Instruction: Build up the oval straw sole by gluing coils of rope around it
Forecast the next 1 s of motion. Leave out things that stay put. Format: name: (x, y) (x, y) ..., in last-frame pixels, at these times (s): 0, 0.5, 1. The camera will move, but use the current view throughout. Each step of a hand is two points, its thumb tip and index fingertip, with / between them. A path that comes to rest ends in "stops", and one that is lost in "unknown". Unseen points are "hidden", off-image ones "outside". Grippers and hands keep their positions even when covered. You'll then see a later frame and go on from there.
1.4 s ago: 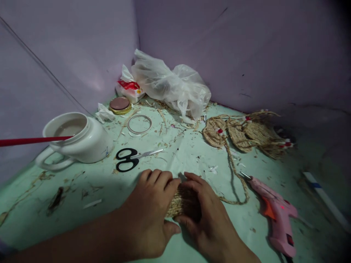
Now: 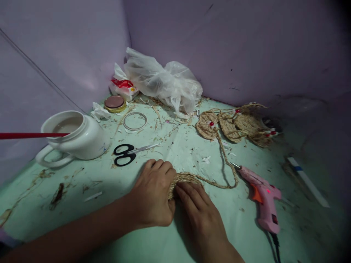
oval straw rope sole: (178, 186) (180, 186) (186, 196)
right hand: (185, 200)/(173, 189) (195, 205)/(184, 190) (206, 198)/(205, 182)

